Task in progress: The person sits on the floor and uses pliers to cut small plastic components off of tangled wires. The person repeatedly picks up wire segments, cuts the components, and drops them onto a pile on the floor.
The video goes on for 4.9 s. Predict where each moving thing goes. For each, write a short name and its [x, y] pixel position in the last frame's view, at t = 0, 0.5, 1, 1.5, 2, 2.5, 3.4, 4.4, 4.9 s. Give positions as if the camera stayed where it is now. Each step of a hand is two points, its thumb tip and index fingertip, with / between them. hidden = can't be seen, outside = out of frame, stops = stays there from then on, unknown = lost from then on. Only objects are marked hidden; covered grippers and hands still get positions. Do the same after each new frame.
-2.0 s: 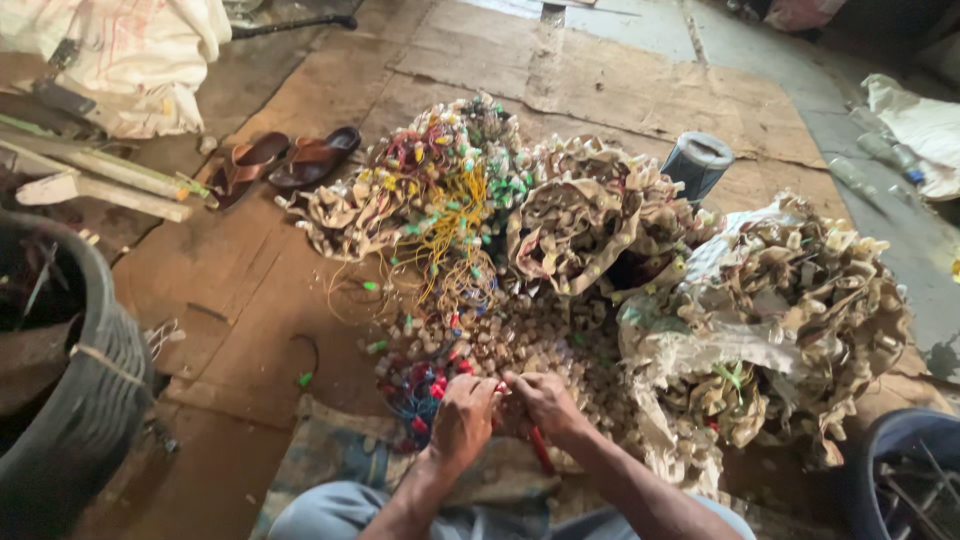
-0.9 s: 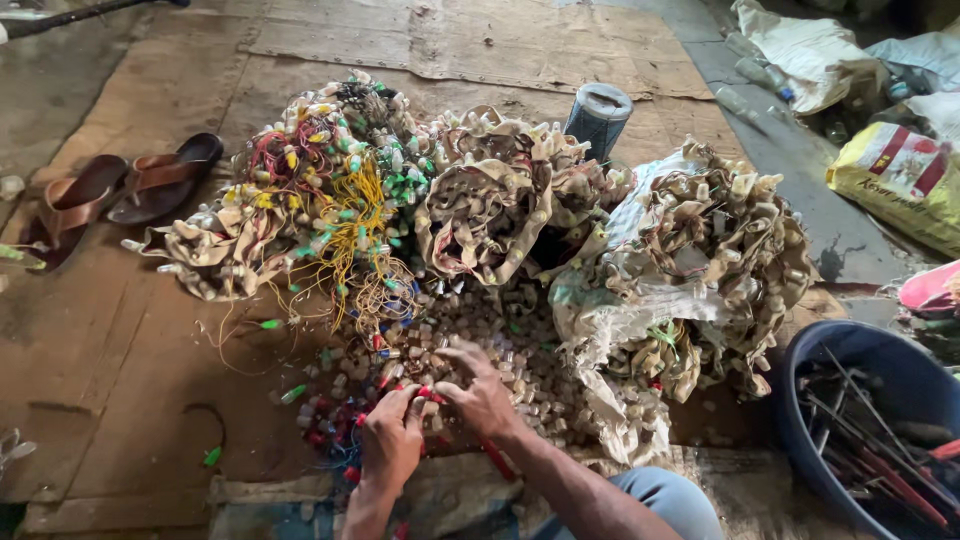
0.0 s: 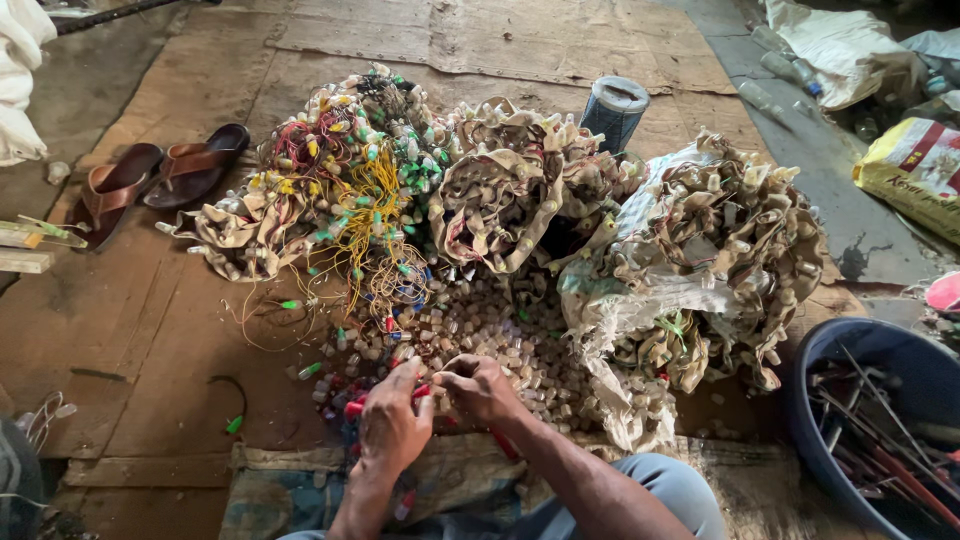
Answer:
red-handled pliers: [498, 440] [498, 427] [478, 408] [439, 410] [437, 411] [436, 409] [447, 398] [467, 439] [477, 458]
left hand: [426, 394]/[413, 365] [404, 370]/[403, 366] [403, 370]/[401, 368] [384, 363]/[383, 362] [386, 365]/[385, 361] [387, 369]/[387, 364] [381, 364]/[378, 357] [393, 423]/[390, 419] [387, 425]/[394, 405]
right hand: [438, 381]/[439, 380] [495, 410]/[509, 408] [485, 416]/[491, 423] [468, 450]/[445, 429] [476, 438]/[453, 425] [477, 434]/[460, 424] [452, 396]/[456, 412] [452, 412]/[446, 391] [422, 464]/[403, 437]

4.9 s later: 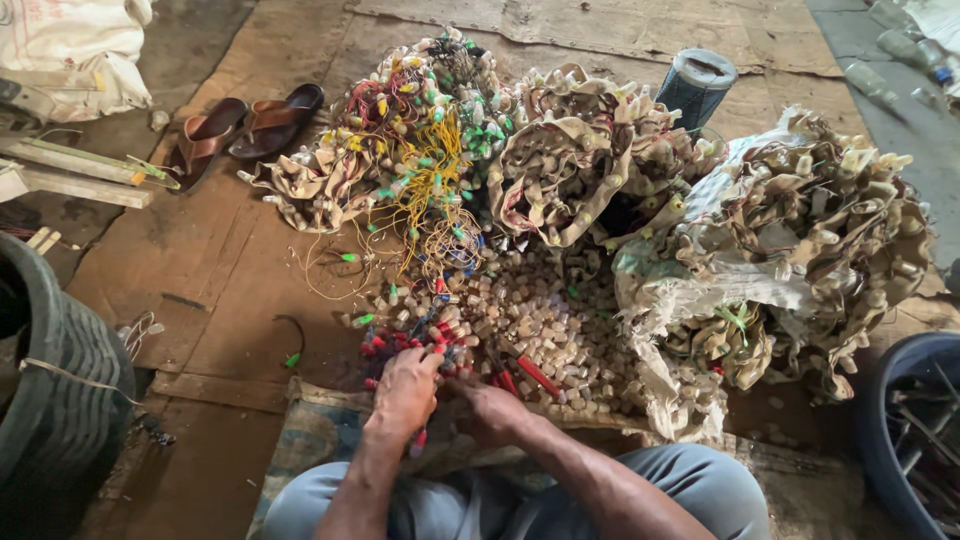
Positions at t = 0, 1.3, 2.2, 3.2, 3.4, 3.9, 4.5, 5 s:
left hand: [430, 378]/[438, 361] [453, 377]/[450, 354] [456, 379]/[449, 359] [453, 380]/[451, 373] [452, 375]/[450, 370] [457, 378]/[454, 363] [462, 377]/[457, 364] [466, 369]/[464, 365]
right hand: [460, 419]/[444, 392] [458, 376]/[451, 370] [473, 354]/[467, 348] [471, 362]/[464, 361] [479, 363]/[474, 360] [464, 364]/[460, 363] [475, 352]/[470, 362] [486, 341]/[484, 360]

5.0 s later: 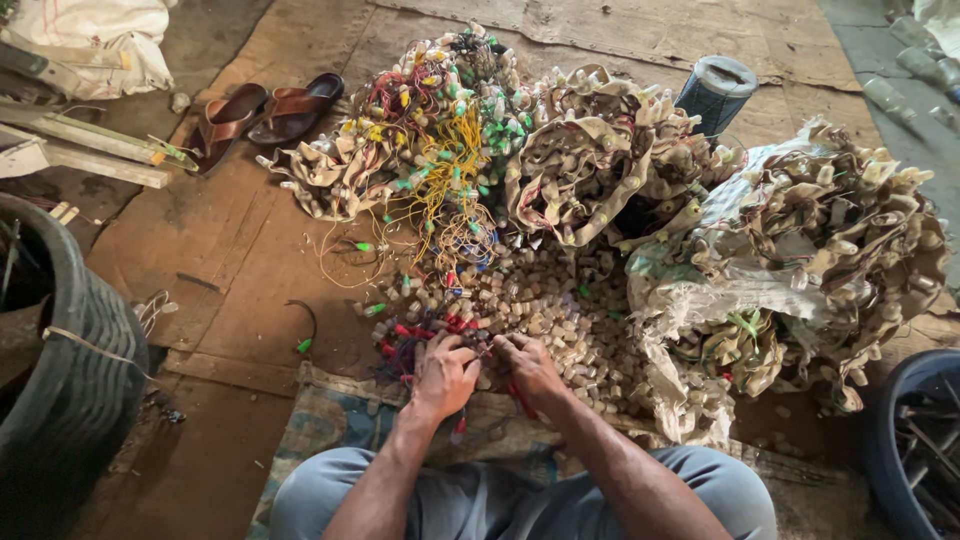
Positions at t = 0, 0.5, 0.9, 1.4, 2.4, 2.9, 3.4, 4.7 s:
red-handled pliers: [523, 393] [525, 373] [510, 367] [526, 374] [498, 399] [500, 394] [517, 398] [514, 392]
left hand: [478, 362]/[475, 358] [468, 355]/[465, 353] [468, 352]/[464, 353] [459, 352]/[457, 348] [459, 346]/[457, 345] [454, 352]/[458, 348] [456, 346]/[457, 345] [456, 361]/[458, 359]
right hand: [498, 336]/[496, 355] [515, 381]/[531, 380] [520, 366]/[523, 373] [545, 404]/[529, 372] [535, 431]/[525, 421] [528, 415]/[529, 402] [517, 396]/[521, 410] [541, 408]/[532, 385]

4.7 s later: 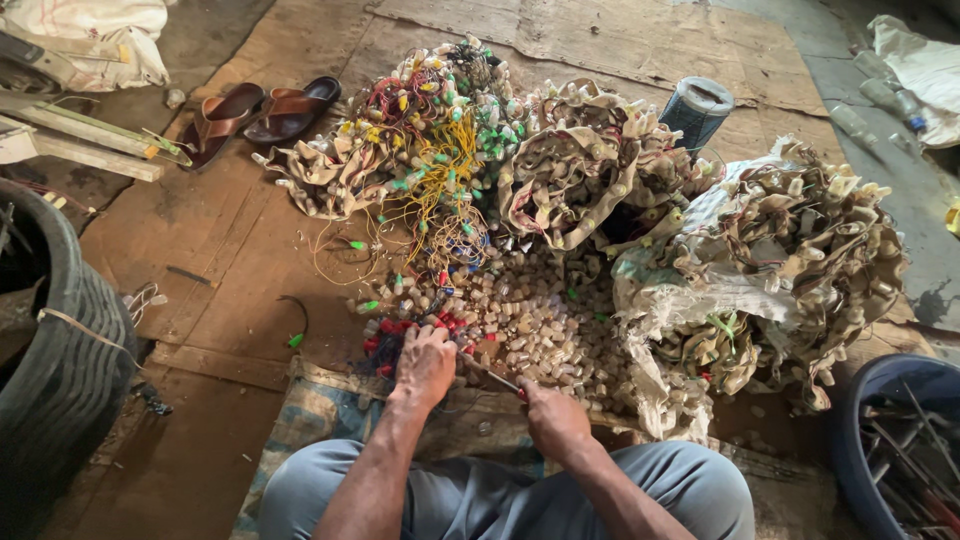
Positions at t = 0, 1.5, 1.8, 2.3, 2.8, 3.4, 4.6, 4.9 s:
red-handled pliers: [507, 384] [503, 374] [519, 378] [535, 419] [535, 419] [535, 419] [525, 403] [511, 368]
tangled blue wire with red light sockets: [406, 349] [404, 343] [428, 358] [411, 350] [412, 351] [408, 353] [399, 356] [401, 356]
left hand: [448, 357]/[449, 355] [441, 336]/[443, 336] [413, 320]/[417, 316] [469, 358]/[470, 348] [467, 348]/[467, 342] [467, 348]/[463, 352] [454, 340]/[457, 334] [452, 332]/[451, 325]
right hand: [531, 404]/[521, 382] [511, 398]/[515, 403] [511, 379]/[531, 367] [477, 337]/[475, 351] [484, 347]/[478, 336] [497, 338]/[491, 333] [531, 394]/[540, 386] [510, 389]/[515, 392]

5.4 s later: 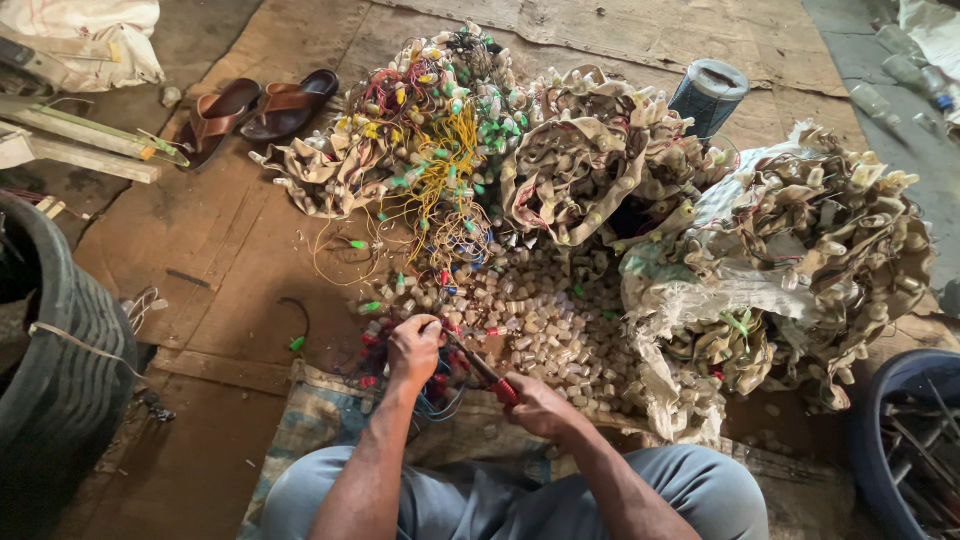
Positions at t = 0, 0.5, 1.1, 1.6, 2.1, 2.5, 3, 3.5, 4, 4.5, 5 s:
left hand: [436, 324]/[438, 323] [440, 327]/[439, 326] [439, 332]/[441, 334] [437, 339]/[442, 335] [437, 332]/[440, 336] [436, 332]/[440, 335] [427, 345]/[437, 341] [444, 336]/[443, 334] [449, 339]/[442, 306] [437, 331]/[433, 303] [445, 342]/[448, 310]
right hand: [510, 413]/[504, 400] [514, 408]/[504, 392] [512, 407]/[507, 398] [511, 401]/[512, 393] [488, 395]/[498, 397] [496, 402]/[487, 384] [508, 400]/[502, 379] [501, 415]/[501, 407] [495, 407]/[499, 396] [482, 393]/[491, 407] [488, 401]/[497, 410]

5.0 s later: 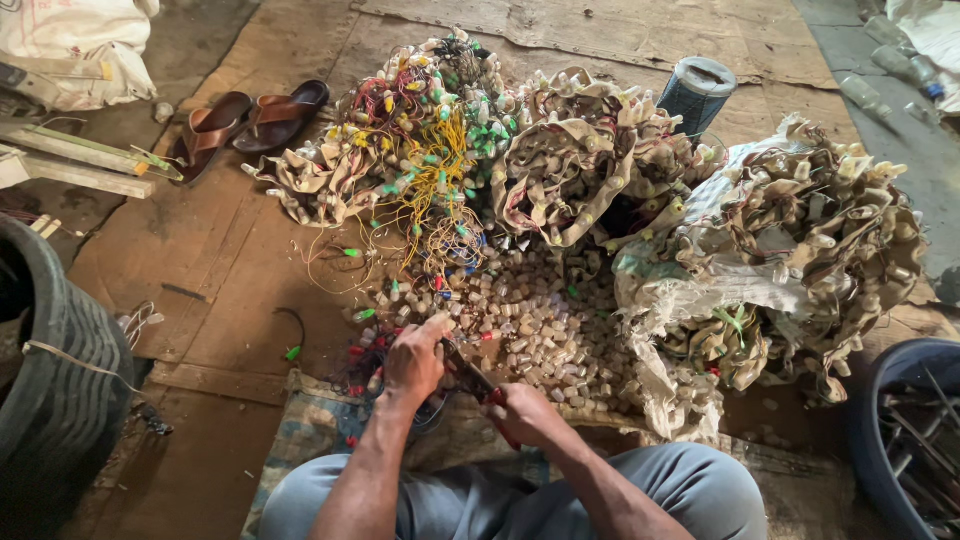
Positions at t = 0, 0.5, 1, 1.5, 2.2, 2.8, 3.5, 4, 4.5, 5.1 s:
red-handled pliers: [480, 386] [483, 379] [480, 365] [480, 382] [482, 382] [525, 345] [521, 382] [546, 425] stops
tangled blue wire with red light sockets: [391, 376] [394, 374] [393, 373] [390, 374] [390, 373] [398, 373] [382, 364] [410, 375] [414, 383] [406, 384]
left hand: [441, 347]/[443, 316] [445, 341]/[439, 316] [438, 334]/[440, 321] [428, 329]/[431, 323] [437, 338]/[443, 327] [434, 340]/[432, 322] [475, 334]/[467, 330] [488, 378]/[490, 371] [491, 388]/[502, 371] [497, 384]/[502, 364]
right hand: [486, 406]/[495, 414] [479, 395]/[492, 408] [475, 387]/[480, 393] [480, 398]/[484, 406] [476, 400]/[479, 398] [513, 358]/[518, 370] [526, 398]/[529, 397] [518, 364]/[511, 356] [513, 385]/[505, 385] [515, 353]/[509, 370]

